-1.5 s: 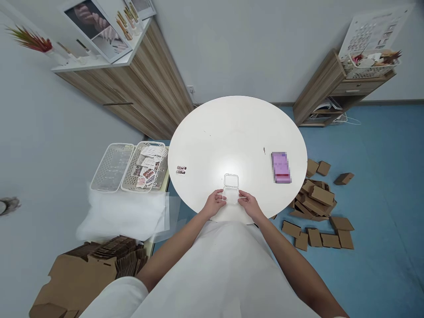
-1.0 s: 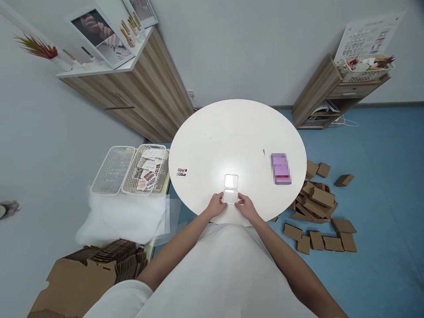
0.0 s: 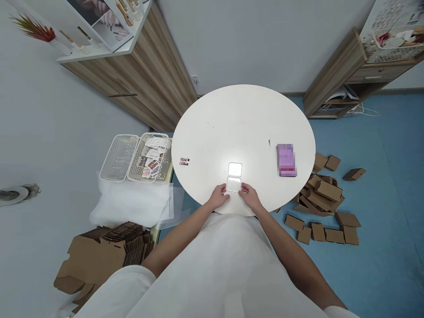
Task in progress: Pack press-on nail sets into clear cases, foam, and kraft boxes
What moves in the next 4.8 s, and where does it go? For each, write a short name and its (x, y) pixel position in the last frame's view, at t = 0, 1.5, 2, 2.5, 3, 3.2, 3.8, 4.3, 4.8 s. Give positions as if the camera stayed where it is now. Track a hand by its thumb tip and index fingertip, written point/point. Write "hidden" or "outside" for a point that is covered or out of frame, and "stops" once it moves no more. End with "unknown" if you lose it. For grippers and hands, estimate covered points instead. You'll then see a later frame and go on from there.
clear hinged plastic case: (234, 178) (233, 176) (233, 176) (233, 176) (233, 176) (233, 176) (234, 178) (230, 181) (220, 181)
card of press-on nails: (184, 162) (179, 161) (180, 161) (181, 164) (216, 185) (229, 188) (233, 183) (229, 188) (216, 188)
left hand: (228, 197)/(228, 187) (181, 169)/(181, 157) (180, 168)/(182, 158) (181, 172)/(182, 160) (212, 192)/(215, 179) (224, 196)/(227, 182) (227, 193)/(230, 179) (226, 191)/(225, 182) (211, 190)/(215, 178)
right hand: (239, 192)/(242, 183) (187, 169)/(191, 158) (189, 169)/(192, 158) (190, 172)/(191, 158) (223, 194)/(225, 178) (235, 197)/(236, 182) (239, 193)/(239, 178) (234, 191)/(238, 181) (232, 179)/(230, 175)

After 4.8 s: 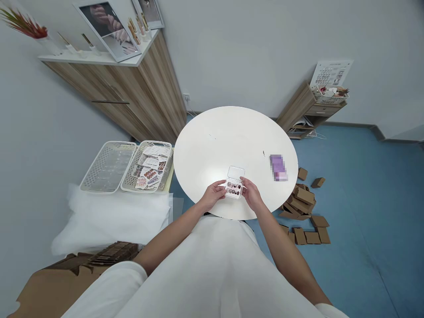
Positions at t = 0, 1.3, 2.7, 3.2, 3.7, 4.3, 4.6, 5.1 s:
clear hinged plastic case: (235, 182) (230, 189) (184, 167) stops
card of press-on nails: (233, 188) (230, 189) (184, 167) stops
white foam sheet: (114, 218) (114, 218) (114, 218) (114, 218) (114, 218) (114, 218) (114, 216) (102, 222)
left hand: (227, 191)/(226, 182) (226, 196)/(223, 184) (184, 174)/(179, 167) (185, 176)/(176, 167) (183, 202)/(180, 196) (151, 230)/(142, 224) (151, 223)/(145, 219) (126, 226)/(132, 224)
right hand: (245, 180)/(240, 178) (236, 192)/(238, 185) (187, 172)/(192, 164) (187, 172)/(196, 162) (193, 187)/(200, 174) (145, 221)/(143, 208) (145, 214)/(147, 206) (122, 223)/(127, 215)

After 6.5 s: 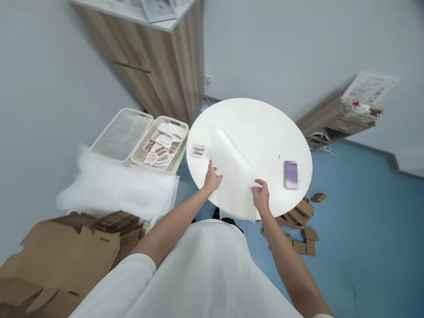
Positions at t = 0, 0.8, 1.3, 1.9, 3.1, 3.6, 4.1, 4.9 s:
clear hinged plastic case: (197, 151) (197, 151) (197, 151) (197, 151) (247, 184) (245, 194) (244, 196) (241, 195)
card of press-on nails: (197, 151) (197, 151) (197, 151) (197, 151) (247, 184) (247, 194) (244, 196) (241, 195)
white foam sheet: (233, 175) (245, 169) (246, 171) (246, 171) (246, 171) (246, 175) stops
left hand: (223, 176)/(211, 160) (237, 172)/(233, 157) (238, 186)/(237, 171) (194, 156)/(189, 150) (240, 190)/(242, 182) (237, 199)/(240, 194) (236, 205)/(242, 193) (236, 198)/(242, 193)
right hand: (256, 188)/(256, 181) (258, 186)/(257, 177) (256, 185)/(254, 177) (207, 166)/(208, 157) (253, 195)/(250, 187) (253, 202)/(248, 199) (245, 209)/(246, 195) (244, 204)/(241, 194)

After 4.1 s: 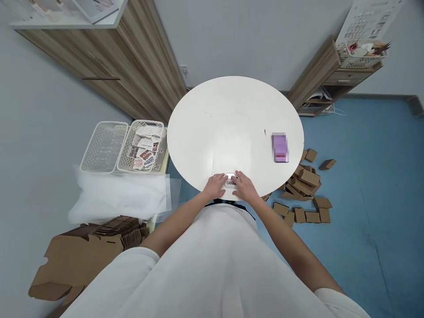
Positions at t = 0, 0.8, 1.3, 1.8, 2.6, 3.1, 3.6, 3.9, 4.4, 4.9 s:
clear hinged plastic case: (231, 180) (228, 180) (227, 191) hidden hidden hidden (230, 171) (229, 170) hidden hidden
card of press-on nails: (231, 180) (228, 180) (227, 191) hidden hidden hidden (230, 171) (229, 170) hidden hidden
white foam sheet: (231, 160) (232, 160) (229, 166) (228, 166) (228, 165) (228, 165) (229, 163) (230, 164) (228, 173) (227, 169)
left hand: (224, 190)/(229, 178) (223, 184)/(229, 178) (221, 194)/(226, 188) (218, 175)/(218, 172) (225, 189)/(230, 176) (226, 182)/(227, 178) (217, 166)/(217, 165) (223, 169)/(223, 160) (224, 190)/(227, 182) (218, 172)/(217, 170)
right hand: (234, 192)/(232, 178) (232, 187)/(228, 179) (236, 196)/(232, 188) (237, 175)/(234, 174) (230, 189)/(228, 181) (233, 182)/(231, 179) (240, 168)/(237, 166) (238, 172)/(237, 165) (231, 192)/(231, 184) (236, 171)/(236, 171)

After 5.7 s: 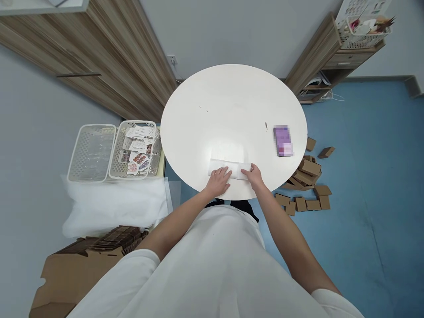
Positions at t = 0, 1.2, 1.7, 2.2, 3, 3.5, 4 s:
white foam sheet: (231, 166) (224, 165) (220, 168) (225, 166) (225, 167) (226, 173) (225, 168)
left hand: (229, 186)/(233, 173) (226, 187)/(221, 173) (215, 176)/(208, 173) (227, 181)/(229, 178) (226, 184)/(228, 170) (223, 182)/(225, 178) (221, 171)/(217, 168)
right hand: (242, 170)/(247, 163) (233, 175)/(233, 164) (230, 181)/(230, 169) (231, 178)/(229, 168) (228, 185)/(225, 170) (229, 181)/(227, 178) (231, 165)/(233, 156)

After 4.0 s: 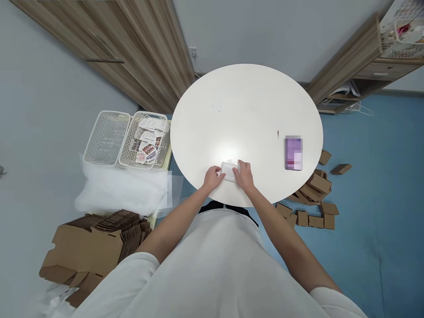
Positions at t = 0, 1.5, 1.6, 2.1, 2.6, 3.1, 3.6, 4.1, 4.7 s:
white foam sheet: (229, 171) (184, 134) stops
flat kraft box blank: (83, 252) (83, 252) (83, 252) (83, 252) (83, 252) (92, 251) (82, 252) (84, 256) (77, 257)
left hand: (225, 174)/(222, 170) (179, 141)/(178, 137) (180, 142)/(176, 136) (184, 171)/(179, 163) (147, 218)/(145, 209) (98, 286)/(98, 282) (109, 275)/(109, 266) (102, 276)/(113, 270) (102, 282)/(110, 278)
right hand: (236, 169)/(239, 161) (186, 145)/(191, 133) (186, 146)/(193, 133) (192, 166)/(197, 154) (150, 213)/(148, 211) (117, 236)/(112, 231) (97, 238)/(98, 235) (102, 272)/(105, 264) (82, 254)/(92, 242)

